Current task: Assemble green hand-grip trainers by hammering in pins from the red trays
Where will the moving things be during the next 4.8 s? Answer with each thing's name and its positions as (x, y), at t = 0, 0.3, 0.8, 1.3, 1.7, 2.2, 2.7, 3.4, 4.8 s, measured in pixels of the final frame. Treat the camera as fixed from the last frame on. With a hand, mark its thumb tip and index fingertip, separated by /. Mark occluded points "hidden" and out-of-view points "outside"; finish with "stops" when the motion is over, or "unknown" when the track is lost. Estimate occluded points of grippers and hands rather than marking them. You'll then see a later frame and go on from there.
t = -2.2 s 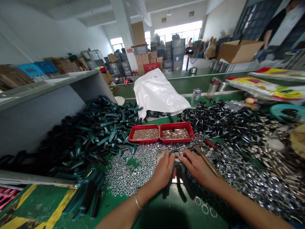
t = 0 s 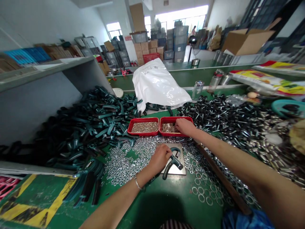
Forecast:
left hand: (171, 152)/(171, 155) (174, 158)/(174, 158) (174, 168)/(176, 157) (171, 167)/(175, 156) (170, 164)/(175, 156) (157, 151)/(158, 145) unknown
right hand: (178, 125)/(177, 125) (184, 123)/(183, 123) (181, 147)/(183, 150) (183, 151)/(180, 152) (190, 160)/(178, 152) (185, 139)/(182, 139) (148, 128)/(149, 129) (151, 126)/(150, 127) (172, 150)/(172, 152)

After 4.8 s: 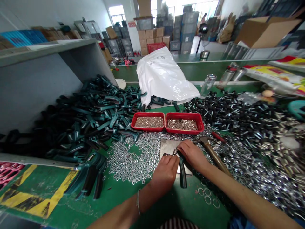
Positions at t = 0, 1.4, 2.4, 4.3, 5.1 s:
wooden-handled hammer: (219, 162) (219, 162) (212, 164) (237, 177) (237, 177)
small red-handled tool: (218, 137) (218, 137) (218, 137) (249, 123) (191, 147)
right hand: (179, 149)/(178, 151) (177, 148)/(177, 149) (208, 164)/(206, 165) (236, 129)/(229, 131) (183, 149)/(184, 149)

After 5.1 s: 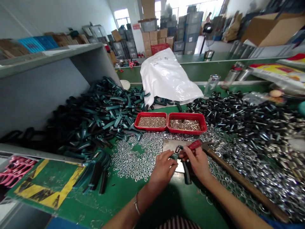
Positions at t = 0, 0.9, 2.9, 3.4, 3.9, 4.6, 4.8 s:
green hand-grip trainer with two handles: (181, 159) (183, 160) (175, 162) (94, 165) stops
wooden-handled hammer: (236, 176) (236, 176) hidden hidden (272, 180) stops
small red-handled tool: (193, 146) (201, 150) (196, 154) stops
small silver ring fitting: hidden hidden hidden hidden hidden (215, 135) (210, 139)
left hand: (177, 165)/(178, 165) (179, 154)/(178, 155) (170, 161)/(166, 155) (88, 153)/(94, 147) (104, 134)/(98, 132) (148, 150)/(153, 144) (151, 146)/(153, 147)
right hand: (185, 148)/(186, 149) (195, 152)/(198, 157) unknown

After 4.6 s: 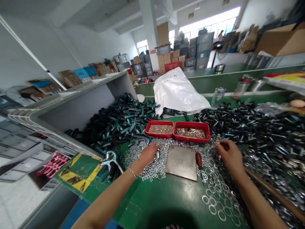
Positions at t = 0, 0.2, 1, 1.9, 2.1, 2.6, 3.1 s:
green grip body with black handle: (156, 153) (158, 154) (159, 153) (180, 154) (180, 156) (181, 149) (182, 151)
small silver ring fitting: (217, 143) (208, 145) (199, 150) (190, 154) (193, 152) (198, 147) (196, 149)
left hand: (154, 152)/(159, 149) (157, 150)/(159, 152) (156, 153)/(159, 151) (189, 156)/(188, 154) (184, 158)/(185, 152) (186, 151)/(184, 146) (189, 154)/(185, 148)
right hand: (215, 144)/(218, 143) (209, 146)/(208, 143) (200, 150)/(200, 151) (194, 152)/(195, 156) (193, 152)/(193, 153) (195, 148)/(196, 147) (193, 150)/(193, 148)

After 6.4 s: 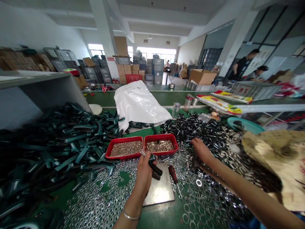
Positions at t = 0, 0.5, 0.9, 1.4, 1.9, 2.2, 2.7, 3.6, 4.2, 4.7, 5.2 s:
green grip body with black handle: (154, 168) (156, 171) (157, 170) (160, 172) (161, 168) (156, 175) (158, 180) (160, 181) (160, 181) (158, 179) (151, 179)
metal rod with black cap: hidden (167, 157) (165, 159) (165, 166) (163, 168) (161, 172) (163, 175) hidden hidden hidden hidden
left hand: (149, 152)/(151, 155) (154, 155)/(156, 157) (154, 155)/(157, 157) (157, 157)/(161, 158) (158, 161)/(159, 162) (156, 163)/(157, 167) (159, 167)/(160, 170) (162, 170)/(162, 171) (159, 168)/(158, 169) (163, 170)/(161, 168) (159, 147)/(160, 148)

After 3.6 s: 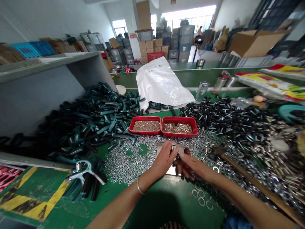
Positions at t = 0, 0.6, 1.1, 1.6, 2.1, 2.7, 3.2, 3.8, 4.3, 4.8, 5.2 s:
wooden-handled hammer: (248, 176) (248, 176) (248, 176) (246, 174) (244, 172) (219, 174) (209, 169) (199, 170) stops
green grip body with black handle: (174, 158) (174, 158) (172, 156) (166, 155) (166, 155) (167, 154) (170, 156) (169, 156) (177, 159) (184, 161) (185, 157)
curved green lever handle: hidden hidden hidden hidden hidden hidden (173, 111) (173, 111) (173, 111) (177, 110) (177, 99)
left hand: (177, 148)/(177, 149) (174, 146)/(174, 147) (179, 149)/(177, 147) (176, 129)/(178, 130) (176, 123)/(178, 122) (171, 144)/(168, 147) (173, 150)/(171, 150) (174, 164)/(167, 139) (183, 171)/(174, 147) (177, 110)/(179, 111) (177, 104)/(176, 104)
right hand: (180, 155)/(179, 168) (178, 152)/(179, 164) (186, 160)/(184, 163) unknown

